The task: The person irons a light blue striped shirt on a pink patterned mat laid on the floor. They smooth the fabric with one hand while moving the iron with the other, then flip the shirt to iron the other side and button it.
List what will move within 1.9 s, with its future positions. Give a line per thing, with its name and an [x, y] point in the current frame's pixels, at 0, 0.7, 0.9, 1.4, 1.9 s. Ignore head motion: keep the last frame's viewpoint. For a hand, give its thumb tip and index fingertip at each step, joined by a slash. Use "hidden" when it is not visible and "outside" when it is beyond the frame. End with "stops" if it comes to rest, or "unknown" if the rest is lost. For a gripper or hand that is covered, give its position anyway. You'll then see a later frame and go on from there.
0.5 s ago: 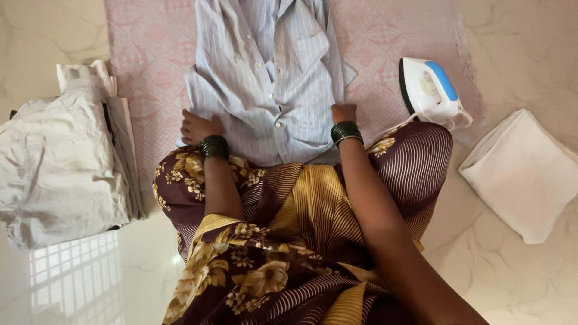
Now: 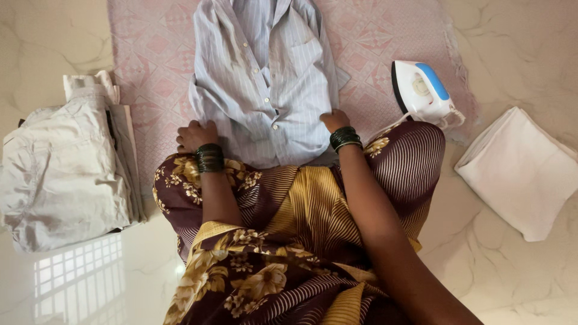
light blue striped shirt: [266, 83] [262, 65] [261, 65] [267, 65] [266, 67]
left hand: [210, 124]/[201, 127] [195, 114]/[180, 104] [200, 117]/[183, 109] [180, 115]/[179, 117] [168, 120]/[160, 113]
right hand: [323, 116]/[329, 116] [323, 91]/[322, 88] [312, 114]/[316, 102] [378, 60]/[382, 57] [303, 58]/[293, 49]

